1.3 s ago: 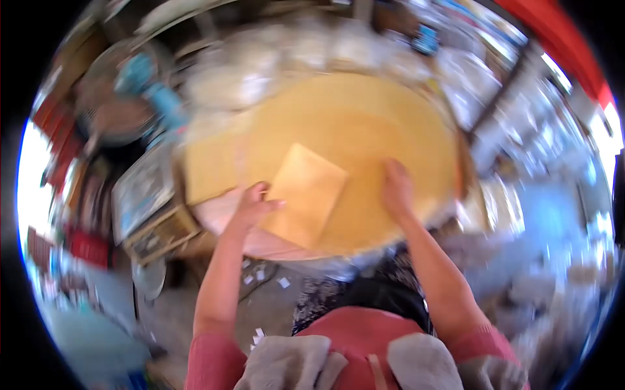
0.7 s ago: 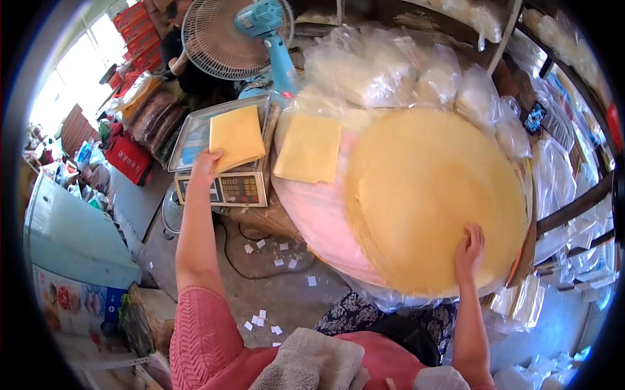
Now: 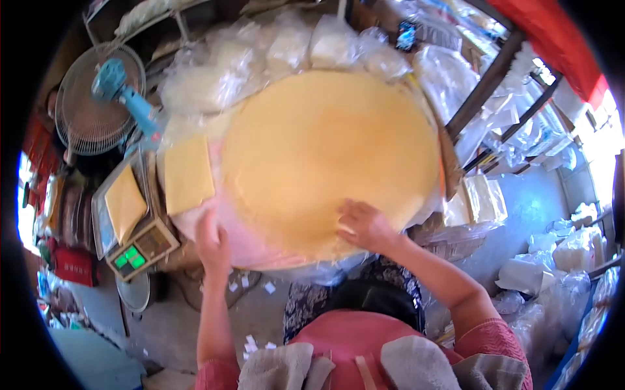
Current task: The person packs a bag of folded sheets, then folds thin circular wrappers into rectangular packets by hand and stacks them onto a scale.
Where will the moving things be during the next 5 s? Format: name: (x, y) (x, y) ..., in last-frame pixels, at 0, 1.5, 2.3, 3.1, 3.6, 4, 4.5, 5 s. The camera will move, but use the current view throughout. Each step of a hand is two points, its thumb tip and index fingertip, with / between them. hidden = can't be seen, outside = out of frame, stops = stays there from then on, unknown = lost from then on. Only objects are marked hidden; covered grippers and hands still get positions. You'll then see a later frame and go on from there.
thin yellow wrapper sheet: (330, 159) (335, 148) (334, 124) (347, 99) (454, 54) (353, 159) (340, 158) (326, 161)
left hand: (218, 227)/(212, 210) (330, 235)/(327, 221) (387, 223)/(389, 207) (380, 164)/(377, 146) (382, 165)/(372, 143) (246, 162)/(253, 152) (311, 201)/(300, 186) (227, 216)/(226, 218)
right hand: (342, 231)/(343, 221) (343, 211)/(342, 205) (358, 137)/(365, 139) (352, 105)/(362, 104) outside (328, 223)/(324, 221) (348, 234)/(333, 222) (398, 229)/(390, 221)

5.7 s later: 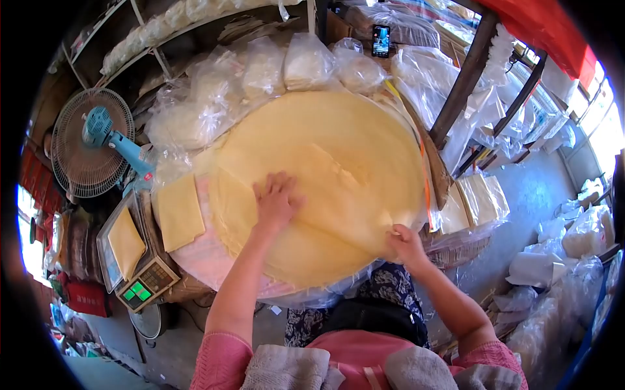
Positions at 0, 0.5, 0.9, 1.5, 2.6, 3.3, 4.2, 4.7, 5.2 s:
thin yellow wrapper sheet: (324, 185) (321, 184) (312, 181) (319, 188) (311, 186) (314, 194) (319, 191) (319, 181) (322, 185)
left hand: (297, 195)/(289, 177) (319, 222)/(305, 198) (318, 222)/(305, 198) (317, 222)/(306, 194) (301, 221)/(302, 207) (284, 272)/(299, 252) (323, 243)/(312, 218) (317, 221)/(309, 202) (284, 141)/(281, 142)
right hand: (385, 233)/(383, 235) (387, 185)/(399, 178) (380, 173)/(385, 174) (360, 213)/(358, 182) (321, 202)/(333, 178) (372, 248)/(352, 240) (335, 226)/(335, 200) (334, 226)/(330, 205) (345, 133)/(349, 133)

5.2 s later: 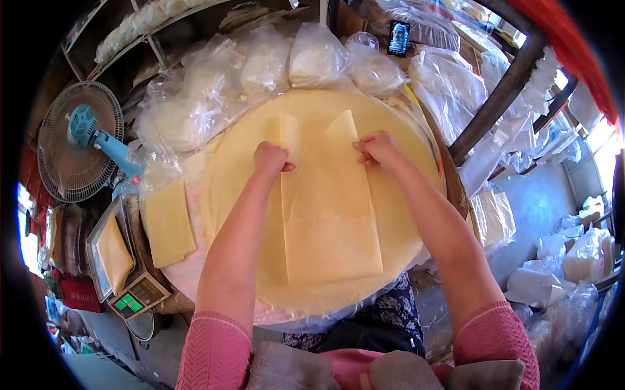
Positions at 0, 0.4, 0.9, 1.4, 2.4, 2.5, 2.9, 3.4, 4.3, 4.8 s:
thin yellow wrapper sheet: (327, 203) (330, 218) (331, 218) (332, 217) (327, 231) (322, 226) (320, 221) (325, 217) (301, 217) (301, 231)
left hand: (286, 149)/(283, 150) (277, 169)/(281, 163) (319, 212)/(313, 187) (324, 264)/(318, 230) (286, 244)/(275, 253) (285, 235)/(275, 244) (279, 240)/(272, 234) (317, 214)/(310, 191) (277, 210)/(264, 183) (124, 264)/(120, 266)
right hand: (357, 145)/(362, 144) (363, 157)/(357, 145) (341, 198)/(330, 175) (322, 221)/(317, 195) (382, 213)/(350, 219) (373, 208)/(353, 213) (355, 201)/(362, 212) (356, 199)/(364, 207) (328, 221)/(325, 197) (335, 251)/(335, 224)

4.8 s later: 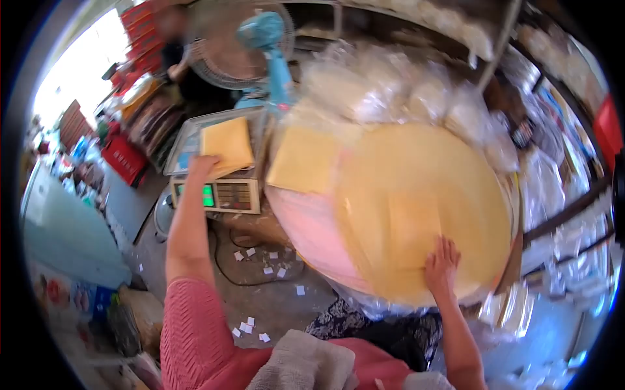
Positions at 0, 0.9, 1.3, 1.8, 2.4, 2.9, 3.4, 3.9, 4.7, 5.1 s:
folded yellow wrapper packet: (227, 147) (410, 228) (407, 228) (397, 232) (345, 186) (220, 141) (224, 144) stops
thin yellow wrapper sheet: (414, 229) (406, 266) hidden hidden hidden hidden hidden hidden hidden hidden
thin yellow wrapper sheet: (425, 183) (425, 183) (425, 183) (425, 183) (425, 183) (425, 183) (425, 183) (425, 183) (424, 206) (421, 204)
left hand: (218, 162)/(209, 161) (404, 244)/(394, 221) (389, 247)/(374, 223) (389, 246)/(386, 232) (325, 215)/(312, 182) (203, 162)/(206, 152) (292, 178)/(285, 157) (345, 245)/(349, 225) (395, 274)/(408, 266) (395, 271)/(399, 265)
right hand: (429, 256)/(440, 237) (436, 266)/(441, 243) (428, 260)/(439, 246) (423, 255)/(429, 246) (425, 250)/(438, 234) (429, 257)/(438, 243) (428, 257)/(436, 244) (406, 293)/(410, 284) (422, 268)/(424, 267) (451, 238)/(450, 246)

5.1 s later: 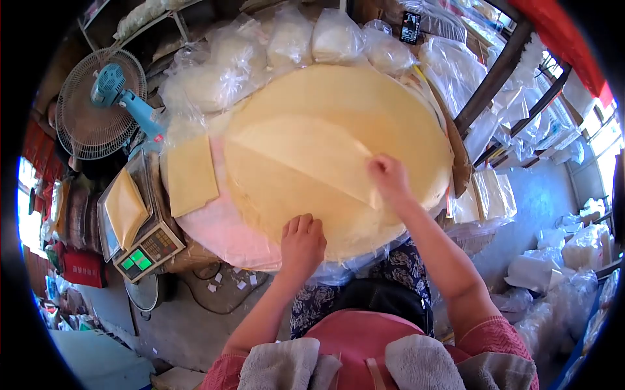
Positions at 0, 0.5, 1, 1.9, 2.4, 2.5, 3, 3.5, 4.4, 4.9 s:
thin yellow wrapper sheet: (332, 146) (334, 146) (337, 139) (365, 96) (410, 47) (441, 34) (549, 151) (435, 11) (332, 160) (325, 153)
left hand: (319, 233)/(319, 226) (368, 239)/(375, 221) (390, 239)/(397, 215) (344, 146)/(327, 129) (373, 146)/(356, 122) (374, 148)/(357, 124) (356, 170)/(351, 153) (323, 191)/(319, 176) (233, 197)/(228, 189) (215, 165)/(201, 151)
right hand: (362, 168)/(367, 176) (354, 161)/(358, 160) (348, 143)/(348, 141) (401, 40)/(404, 45) outside unknown

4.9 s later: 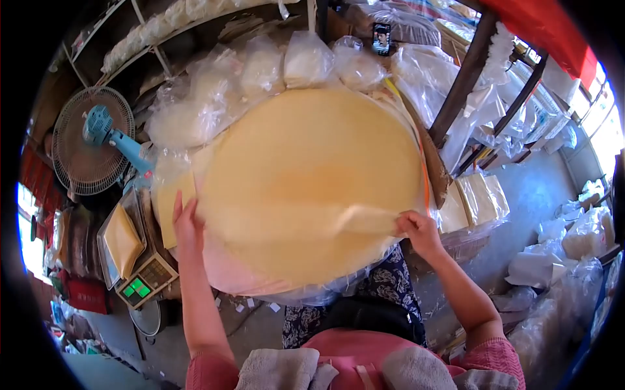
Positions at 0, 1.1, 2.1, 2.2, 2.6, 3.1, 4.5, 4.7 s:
thin yellow wrapper sheet: (308, 175) (319, 185) (320, 185) (320, 185) (327, 187) (306, 190) (301, 182) (301, 182)
left hand: (195, 202)/(184, 188) (324, 233)/(309, 206) unknown
right hand: (399, 221)/(397, 220) (379, 185)/(393, 178) (378, 179)/(393, 175) (380, 178)/(392, 176) (394, 185)/(401, 186) (350, 206)/(347, 174) (318, 215)/(320, 188) (322, 241)/(319, 213)

